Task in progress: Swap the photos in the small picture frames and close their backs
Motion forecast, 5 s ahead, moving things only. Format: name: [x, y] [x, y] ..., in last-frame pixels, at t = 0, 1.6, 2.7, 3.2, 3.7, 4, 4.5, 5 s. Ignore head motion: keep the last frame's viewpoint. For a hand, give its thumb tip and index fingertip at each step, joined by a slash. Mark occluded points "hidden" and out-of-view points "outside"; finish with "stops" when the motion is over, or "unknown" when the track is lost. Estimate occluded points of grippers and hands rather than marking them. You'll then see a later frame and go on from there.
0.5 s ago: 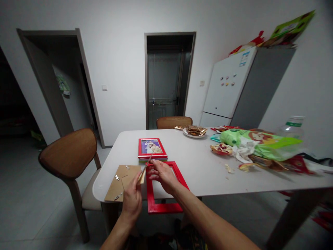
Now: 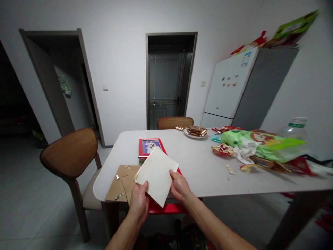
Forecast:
photo of couple in red dress and dark suit: [157, 175] [167, 182] [165, 184] [166, 180] [166, 180] hidden hidden hidden
brown cardboard frame backing: [124, 183] [124, 183] [124, 183] [124, 182] [152, 182] [167, 184] [165, 181] [164, 180]
left hand: [150, 180]/[148, 172] [165, 213]/[160, 192] [134, 210]/[135, 187] [120, 200]/[118, 185] [150, 203]/[147, 185] [167, 206]/[165, 189] [166, 201]/[163, 189] [165, 210]/[161, 195]
right hand: [168, 170]/[167, 166] [173, 169]/[174, 170] [159, 176]/[159, 171] [125, 204]/[131, 189] [168, 198]/[161, 183] [184, 200]/[177, 187] [181, 199]/[175, 188] [173, 181]/[171, 175]

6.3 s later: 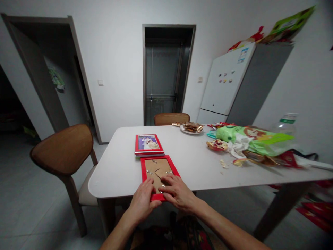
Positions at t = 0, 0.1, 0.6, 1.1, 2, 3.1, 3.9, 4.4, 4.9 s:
red picture frame: [161, 177] [161, 177] [161, 177] [161, 177] [161, 177] [161, 177] [158, 171] [158, 162] [193, 161]
photo of couple in red dress and dark suit: hidden hidden hidden hidden hidden hidden hidden [158, 160] [193, 161]
left hand: [159, 204]/[157, 194] [159, 203]/[156, 194] [158, 205]/[156, 196] [157, 205]/[155, 196] [156, 207]/[153, 197] [154, 211]/[151, 199] [160, 198]/[160, 190] [150, 176]/[138, 161] [184, 176]/[178, 168]
right hand: [165, 194]/[158, 191] [165, 194]/[159, 192] [161, 189]/[159, 189] [161, 191]/[159, 191] [149, 172]/[148, 174] [154, 161]/[155, 161] [168, 173]/[162, 174] [171, 164]/[174, 159] [203, 160]/[203, 157]

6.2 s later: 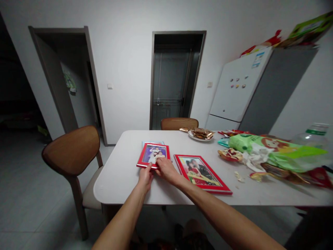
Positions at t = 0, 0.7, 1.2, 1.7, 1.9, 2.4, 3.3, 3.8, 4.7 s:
red picture frame: [154, 155] [158, 189] [161, 190] stops
left hand: [153, 162]/[153, 164] [168, 210]/[175, 193] [160, 211]/[158, 192] [143, 199]/[144, 183] stops

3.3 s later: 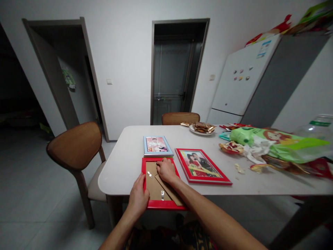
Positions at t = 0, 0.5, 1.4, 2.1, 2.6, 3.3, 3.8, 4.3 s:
purple wedding photo with cream back: hidden hidden hidden [163, 180] [163, 180] [161, 171] [135, 175] [139, 178]
brown cardboard frame backing: [161, 181] [161, 181] [162, 181] [129, 175] [129, 178] [124, 176] stops
left hand: [144, 190]/[145, 174] [145, 190]/[145, 174] [146, 188]/[145, 174] [120, 175]/[121, 170] [118, 176]/[116, 169] [170, 189]/[173, 173] [124, 181]/[121, 170] [125, 188]/[124, 177]
right hand: [158, 165]/[157, 165] [162, 185]/[157, 181] [165, 184]/[160, 174] [172, 176]/[171, 168] [177, 176]/[175, 164] [173, 168]/[175, 155] [178, 172]/[175, 165] [177, 175]/[176, 174]

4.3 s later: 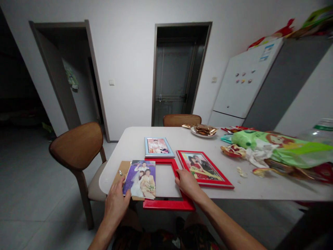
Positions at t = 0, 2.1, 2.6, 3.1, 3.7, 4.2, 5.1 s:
purple wedding photo with cream back: [140, 179] [170, 180] [165, 179] [165, 180] [165, 179] [165, 179] hidden
brown cardboard frame backing: [123, 176] [123, 176] [123, 176] [123, 176] [128, 178] [144, 170] [164, 179]
left hand: [127, 188]/[125, 178] [156, 189]/[154, 176] [159, 197]/[157, 181] [148, 198]/[148, 182] [122, 199]/[124, 183] [142, 188]/[139, 177] [162, 199]/[161, 191]
right hand: [178, 177]/[177, 176] [178, 170]/[170, 166] [171, 165]/[171, 168] [169, 167]/[173, 169] [127, 199]/[131, 183] [157, 188]/[151, 178] [179, 196]/[173, 186]

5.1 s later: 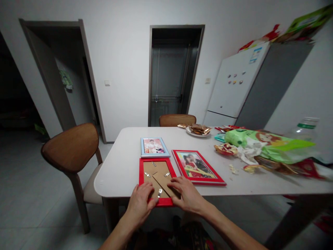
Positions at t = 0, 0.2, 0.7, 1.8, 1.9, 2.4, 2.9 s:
left hand: [157, 199]/[156, 190] [159, 209]/[156, 189] [160, 206]/[155, 187] [159, 207]/[154, 187] [159, 207]/[155, 188] stops
right hand: [174, 195]/[168, 186] [173, 182]/[168, 176] [169, 175]/[169, 177] [163, 198]/[156, 196] [161, 192]/[155, 189] [151, 176]/[146, 175] [150, 177]/[146, 175]

